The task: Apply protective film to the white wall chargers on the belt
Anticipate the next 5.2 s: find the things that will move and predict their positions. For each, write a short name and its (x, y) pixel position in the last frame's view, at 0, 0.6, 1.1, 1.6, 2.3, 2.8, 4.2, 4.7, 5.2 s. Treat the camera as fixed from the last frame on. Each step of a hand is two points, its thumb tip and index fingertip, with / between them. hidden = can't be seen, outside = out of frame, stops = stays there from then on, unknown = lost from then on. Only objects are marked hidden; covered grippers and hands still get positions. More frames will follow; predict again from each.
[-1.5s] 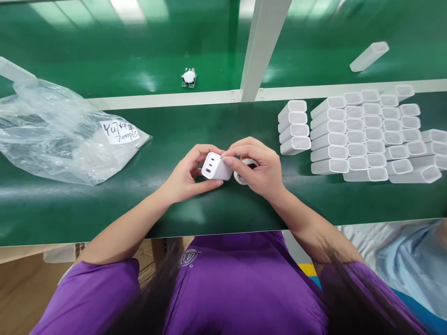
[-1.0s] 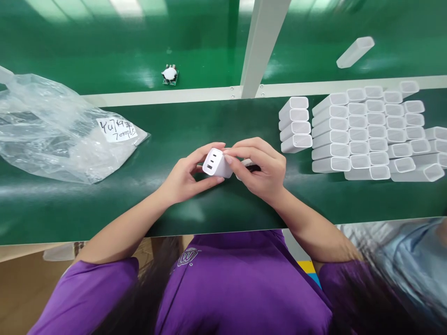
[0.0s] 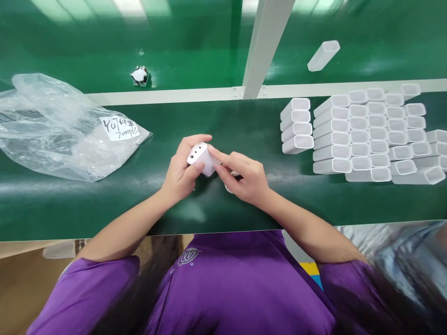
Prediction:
white charger shell: (202, 159) (189, 163) (193, 165) (201, 169) (207, 175) (209, 179) (211, 149) (215, 52) (68, 54)
small white tape roll: (234, 182) (225, 195) (229, 194) (232, 161) (227, 171) hidden (232, 149) (227, 152) (225, 157)
right hand: (220, 166)/(206, 152) (209, 184)/(192, 155) (211, 180)/(196, 158) (221, 149)/(223, 152) (220, 164)/(216, 163) (220, 172)/(211, 169) (225, 137)/(221, 142) (221, 141)/(217, 144) (216, 148)/(214, 153)

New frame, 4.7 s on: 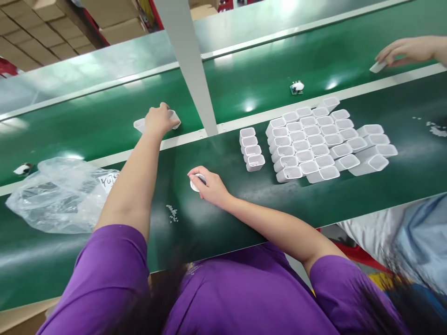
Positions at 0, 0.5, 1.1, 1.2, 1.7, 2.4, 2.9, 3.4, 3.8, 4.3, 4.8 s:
white charger shell: (172, 119) (69, 160) stops
white charger shell: (249, 142) (249, 142) (167, 165) (162, 176) (169, 176) (170, 188) (179, 193) (179, 191) (177, 191) (165, 194) (163, 197)
small white tape roll: (198, 182) (197, 187) (200, 200) (198, 199) (198, 197) (199, 195) (200, 193) (204, 191) (201, 193) (200, 190) (200, 186)
left hand: (189, 119)/(178, 106) (238, 143)/(261, 134) (172, 172)/(168, 157) (167, 183)/(163, 169) (174, 185)/(168, 168) (175, 201)/(173, 175) (179, 203)/(181, 175) (183, 203)/(181, 178) (183, 205)/(181, 176) (162, 189)/(172, 176) (160, 188)/(172, 181)
right hand: (190, 175)/(188, 178) (188, 181)/(188, 185) (181, 194)/(191, 201) (182, 200)/(183, 202) (179, 208)/(184, 211) (179, 185)/(183, 184) (182, 182)/(181, 185) (185, 183)/(181, 187) (187, 184)/(180, 186) (181, 201)/(162, 189) (182, 205)/(162, 194)

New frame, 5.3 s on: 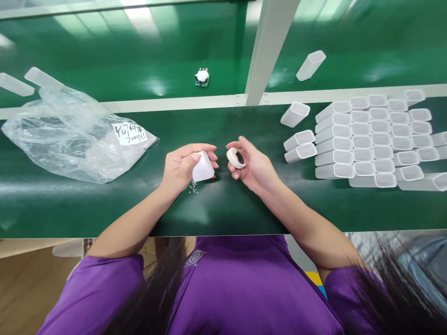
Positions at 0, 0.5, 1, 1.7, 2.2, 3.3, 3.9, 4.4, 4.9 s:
white charger shell: (203, 167) (208, 173) (212, 171) (212, 166) (212, 165) (205, 178) (205, 172) (163, 107) (147, 95)
small white tape roll: (236, 158) (228, 169) (223, 172) (231, 162) (237, 156) (232, 169) (230, 160) (229, 155) (220, 159)
left hand: (204, 151)/(213, 150) (219, 164)/(221, 157) (216, 173)/(213, 168) (218, 169)/(212, 163) (222, 167)/(214, 142) (221, 175)/(217, 170) (215, 176)/(214, 171) (186, 111)/(171, 101) unknown
right hand: (234, 132)/(229, 146) (225, 163)/(217, 158) (225, 167)/(214, 159) (222, 163)/(212, 158) (232, 142)/(227, 137) (226, 162)/(222, 161) (221, 166)/(214, 164) (225, 142)/(220, 146) (214, 153)/(209, 156)

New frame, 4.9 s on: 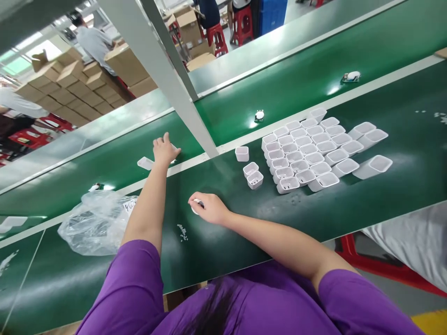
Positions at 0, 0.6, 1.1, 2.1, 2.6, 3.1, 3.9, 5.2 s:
white charger shell: (91, 196) (50, 206) stops
white charger shell: (251, 169) (240, 171) (174, 196) (173, 197) (177, 199) (170, 216) (192, 208) (191, 209)
small white tape roll: (197, 206) (198, 217) (199, 225) (200, 225) (200, 224) hidden hidden hidden
right hand: (190, 203)/(188, 207) (188, 212)/(188, 217) (189, 226)/(186, 224) (178, 231)/(183, 235) (185, 228)/(191, 231) unknown

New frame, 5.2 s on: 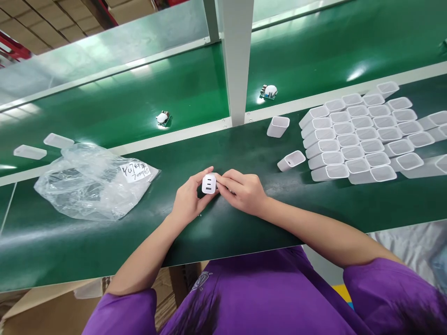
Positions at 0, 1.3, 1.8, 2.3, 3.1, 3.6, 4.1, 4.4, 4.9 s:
white charger shell: (210, 183) (200, 194) (203, 194) (202, 194) (137, 198) (187, 113) (170, 123) stops
left hand: (217, 189)/(208, 173) (212, 192)/(213, 178) (218, 194)/(211, 182) (216, 191)/(212, 178) (191, 175)/(179, 162) (193, 116)/(186, 106) (191, 169)/(193, 166) (184, 205)/(189, 201) (187, 200)/(186, 201)
right hand: (219, 184)/(211, 177) (220, 175)/(216, 176) (219, 183)/(214, 184) (220, 177)/(216, 179) (210, 177)/(215, 177) (213, 174)/(212, 175) (211, 178)/(215, 181) (212, 180)/(215, 183) (209, 183)/(215, 186)

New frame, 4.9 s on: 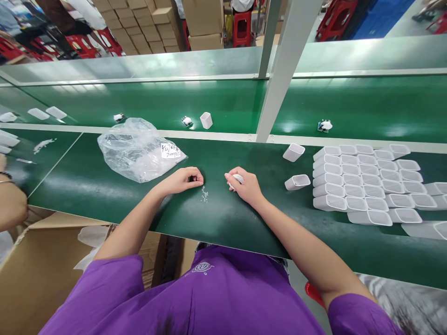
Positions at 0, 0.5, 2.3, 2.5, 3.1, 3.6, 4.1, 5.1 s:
white charger shell: (293, 153) (293, 153) (215, 157) (220, 166) (222, 177) stops
small white tape roll: (235, 181) (239, 180) (249, 172) (247, 178) (242, 180) (243, 180) (247, 180) (242, 182)
left hand: (203, 183)/(200, 185) (232, 173)/(224, 176) (222, 162)/(219, 157) (230, 171)/(220, 159) (225, 172)/(231, 166) (222, 182)/(229, 167) (230, 186)/(234, 165) (229, 184)/(228, 164)
right hand: (225, 175)/(228, 180) (230, 174)/(226, 174) (239, 159)/(241, 163) (236, 163)/(238, 167) (230, 170)/(232, 175) (232, 171)/(232, 174) (236, 172)/(232, 172) (232, 177)/(225, 171)

